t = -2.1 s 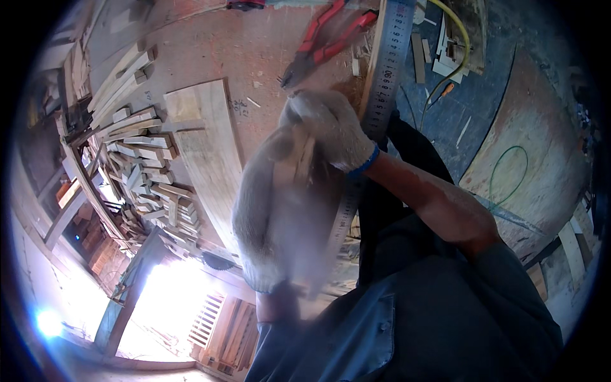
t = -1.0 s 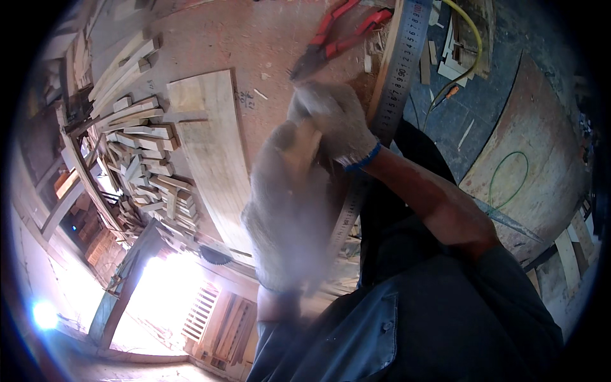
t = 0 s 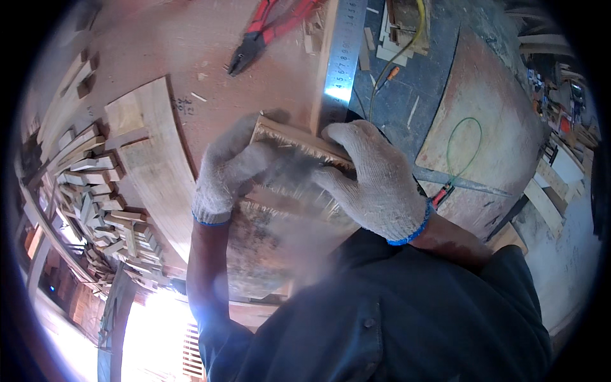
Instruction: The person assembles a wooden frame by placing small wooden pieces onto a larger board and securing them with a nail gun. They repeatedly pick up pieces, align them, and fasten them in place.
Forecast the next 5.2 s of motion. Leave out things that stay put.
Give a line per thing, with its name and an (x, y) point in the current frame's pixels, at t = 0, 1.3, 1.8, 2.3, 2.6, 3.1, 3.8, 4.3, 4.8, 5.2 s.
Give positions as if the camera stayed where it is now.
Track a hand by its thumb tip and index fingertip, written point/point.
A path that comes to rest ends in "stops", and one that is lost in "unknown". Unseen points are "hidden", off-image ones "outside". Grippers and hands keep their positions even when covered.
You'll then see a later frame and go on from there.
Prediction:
gray and red nail gun: outside outside outside outside outside outside outside (409, 198) (404, 200) (392, 209)
left hand: (271, 151)/(272, 116) (274, 123)/(272, 103) (272, 132)/(277, 110) (277, 129)/(277, 113) (280, 133)/(279, 115) (284, 132)/(281, 119) (284, 124)/(283, 119) (287, 120)/(283, 118) (290, 122)/(289, 121) (294, 121)/(291, 118)
right hand: (320, 175)/(331, 137) (338, 170)/(355, 164) (339, 168)/(356, 160) (343, 167)/(356, 160) (340, 166)/(355, 156) (346, 142)/(356, 117) outside (434, 218)/(416, 180) (435, 206)/(417, 168) (420, 217)/(405, 181)

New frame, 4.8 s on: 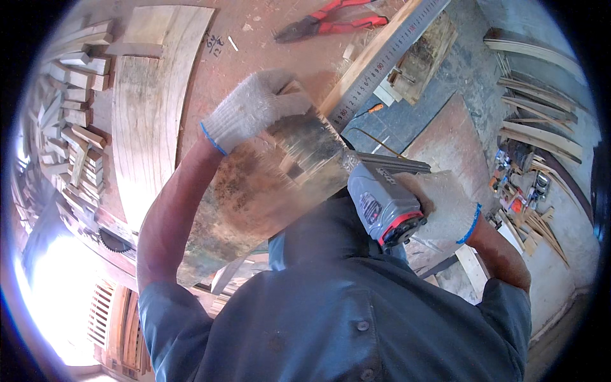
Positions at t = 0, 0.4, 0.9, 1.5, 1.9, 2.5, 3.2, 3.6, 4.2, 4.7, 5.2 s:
stained notched plywood board: (263, 189) (262, 188) (266, 188) (274, 197) (273, 203) (275, 204) (278, 193) (275, 183) (272, 184) (271, 184) (255, 179)
gray and red nail gun: (384, 199) (379, 199) (376, 193) (392, 192) (387, 190) (386, 189) (424, 145) (400, 154) (367, 127) (365, 115) (387, 121)
left hand: (307, 103)/(300, 103) (310, 103)/(303, 101) (320, 111)/(316, 105) (322, 94)/(319, 83) (279, 128)/(281, 107) (264, 180)/(251, 177) (260, 169)/(250, 174) (248, 152)/(234, 159) (250, 148)/(237, 152) (250, 151)/(236, 152) (213, 156)/(212, 164)
right hand: (399, 217)/(392, 182) (388, 221)/(384, 187) (382, 221)/(379, 182) (390, 227)/(386, 197) (389, 218)/(388, 193) (388, 216)/(385, 190) (406, 184)/(410, 176) (399, 183)/(406, 155) (389, 161)/(396, 105) (390, 145)/(391, 83) (397, 154)/(404, 98)

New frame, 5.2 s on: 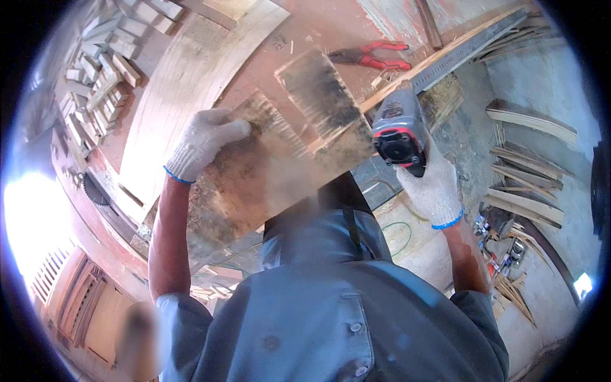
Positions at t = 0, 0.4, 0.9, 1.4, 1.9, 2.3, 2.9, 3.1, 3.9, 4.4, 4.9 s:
stained notched plywood board: (267, 167) (270, 178) (275, 188) stops
gray and red nail gun: (399, 132) (410, 141) (409, 170) (411, 170) (412, 168) (412, 172) (413, 176) (412, 176) (403, 182) (397, 183) (399, 189)
short wooden block: hidden hidden (109, 42) (109, 42) (109, 42) (107, 48) (128, 73) (148, 88) (201, 101) (247, 105) (264, 103)
left hand: (246, 127)/(237, 137) (264, 137)/(254, 146) (253, 117)/(248, 116) (137, 81)/(125, 88) (131, 65)/(127, 67) (144, 48)/(131, 43) (148, 95)/(156, 85) (166, 107)/(173, 107) (196, 131)/(196, 106) (240, 117)/(248, 104) (233, 133)/(246, 121)
right hand: (399, 167)/(412, 125) (402, 175)/(410, 154) (404, 205)/(406, 209) (399, 208)/(399, 209) (401, 207)/(402, 207) (399, 208)/(399, 208) (399, 211)/(402, 209) (405, 213)/(404, 213) (390, 217)/(396, 202) (379, 219)/(387, 200) (382, 224)/(386, 204)

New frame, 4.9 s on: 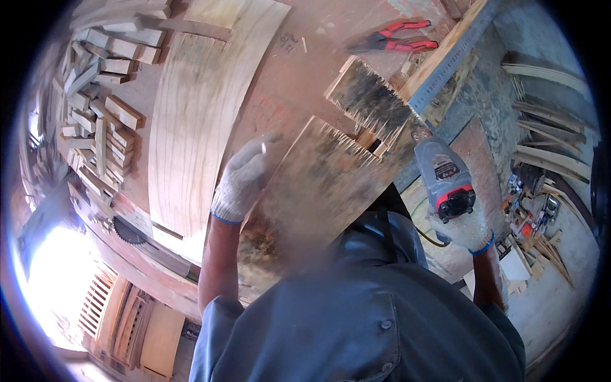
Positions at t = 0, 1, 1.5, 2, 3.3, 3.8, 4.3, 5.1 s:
gray and red nail gun: (444, 180) (443, 183) (447, 183) (447, 185) (446, 185) (449, 190) (456, 200) (419, 196)
short wooden block: (300, 133) (350, 126) (360, 127) (373, 123) (354, 125) (356, 122) (360, 125) (340, 120)
left hand: (264, 157)/(272, 135) (288, 112)/(299, 102) (291, 113)/(294, 106) (299, 115)/(299, 110) (314, 146)/(307, 118) (315, 138)/(311, 118) (311, 139)/(309, 119) (313, 139)/(312, 123)
right hand: (432, 218)/(432, 196) (436, 215)/(434, 193) (459, 209)/(437, 192) (461, 218)/(446, 198) (432, 222)/(432, 213) (427, 230)/(429, 220) (434, 237)/(436, 225) (409, 243)/(406, 216)

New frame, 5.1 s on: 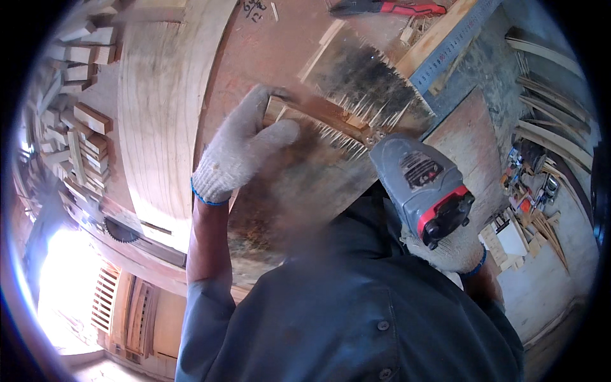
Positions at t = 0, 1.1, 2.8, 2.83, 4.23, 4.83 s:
stained notched plywood board: (305, 177) (305, 170) (301, 173) (301, 174) (313, 164) (313, 162)
gray and red nail gun: (420, 186) (448, 188) (442, 196) (443, 193) (456, 239) (414, 247)
left hand: (292, 126)/(291, 104) (295, 111)/(297, 103) (293, 113)/(295, 102) (292, 114)/(294, 103) (288, 114)/(290, 95) (286, 115)/(286, 94)
right hand: (407, 241)/(405, 208) (423, 257)/(426, 217) (431, 232)/(433, 224) (432, 233)/(433, 225) (439, 283)/(446, 238) (420, 298)/(408, 226)

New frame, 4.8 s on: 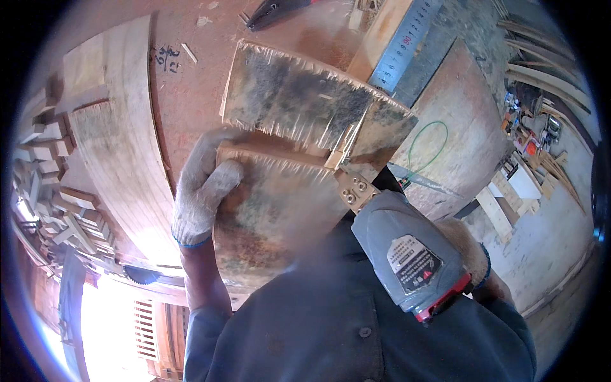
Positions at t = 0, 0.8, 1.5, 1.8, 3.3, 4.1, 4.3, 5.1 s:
stained notched plywood board: (282, 196) (284, 203) (280, 207) (275, 217) (303, 218) (306, 218) (307, 219) (316, 216)
gray and red nail gun: (406, 253) (395, 248) (383, 233) (398, 223) (427, 206) (430, 214) (434, 205) (427, 203)
short wooden block: (272, 155) (288, 149) (290, 143) (286, 149) (306, 139) (310, 140) (311, 139) hidden
left hand: (237, 163)/(235, 132) (255, 158)/(260, 131) (261, 150)/(268, 132) (254, 154)/(260, 121) (289, 147)/(290, 121) (295, 151)/(294, 121) (294, 145)/(295, 123) (284, 127)/(290, 102)
right hand: (417, 302)/(397, 232) (409, 294)/(395, 232) (377, 280)/(376, 254) (388, 267)/(385, 237) (407, 257)/(410, 255) (403, 264)/(408, 248) (404, 263)/(406, 241) (404, 255)/(400, 229)

